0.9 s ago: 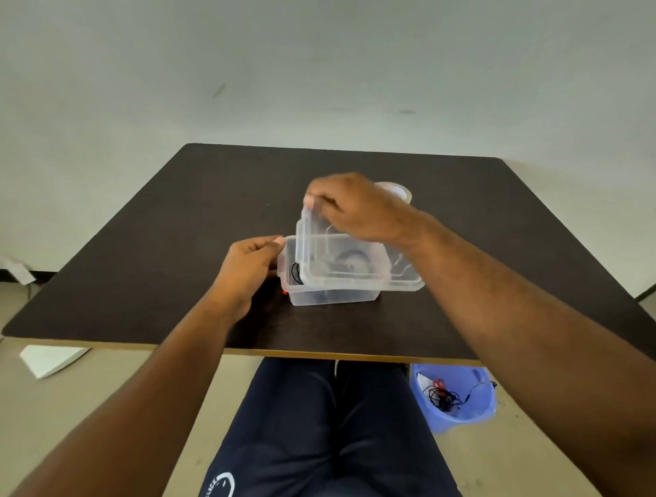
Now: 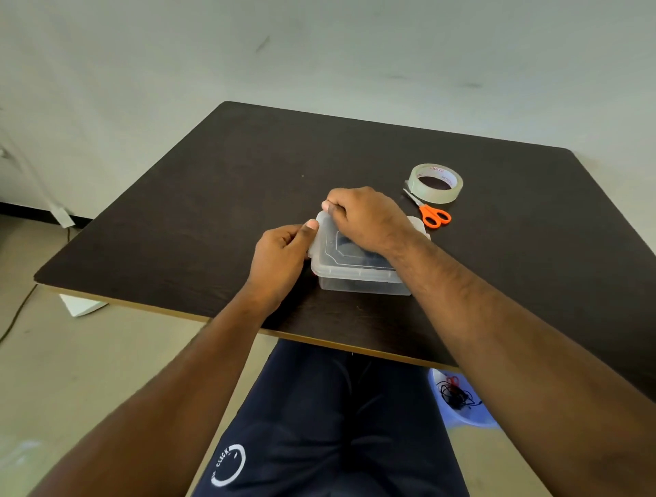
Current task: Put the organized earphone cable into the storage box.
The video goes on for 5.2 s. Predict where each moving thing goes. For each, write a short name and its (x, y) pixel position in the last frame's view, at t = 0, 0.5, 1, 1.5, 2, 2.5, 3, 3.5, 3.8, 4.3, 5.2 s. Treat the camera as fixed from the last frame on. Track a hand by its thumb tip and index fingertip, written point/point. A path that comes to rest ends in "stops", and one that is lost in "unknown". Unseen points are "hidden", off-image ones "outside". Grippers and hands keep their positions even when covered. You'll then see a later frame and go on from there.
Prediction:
clear plastic lid: (367, 246) (375, 245) (377, 246) (376, 245) (481, 172) (546, 143) (550, 126) (557, 129) stops
clear storage box with red latches: (363, 275) (371, 269) (373, 270) (373, 270) (475, 197) (541, 161) (544, 143) (548, 148) stops
roll of clear tape: (435, 183) (435, 183) (435, 183) (435, 183) (435, 183) (435, 183) (435, 183) (436, 183) (512, 170) (589, 190) (581, 186)
orange-handled scissors: (428, 211) (428, 211) (428, 211) (428, 211) (428, 211) (428, 211) (428, 211) (427, 212) (422, 216) (519, 204) (535, 185)
left hand: (310, 219)/(318, 248) (318, 219)/(309, 197) (326, 215)/(334, 174) (322, 220)/(314, 211) (442, 168)/(443, 164) (514, 144)/(513, 149) (523, 116)/(508, 110) (440, 232)/(438, 222) (428, 229)/(426, 232) (515, 213)/(514, 216) (520, 187)/(521, 195)
right hand: (326, 199)/(332, 211) (412, 216)/(418, 246) (401, 222)/(434, 242) (424, 231)/(424, 244) (526, 184)/(516, 167) (590, 147)/(588, 137) (584, 123)/(603, 125) (441, 201)/(437, 194) (514, 186)/(515, 190) (586, 203)/(584, 204) (570, 203)/(595, 185)

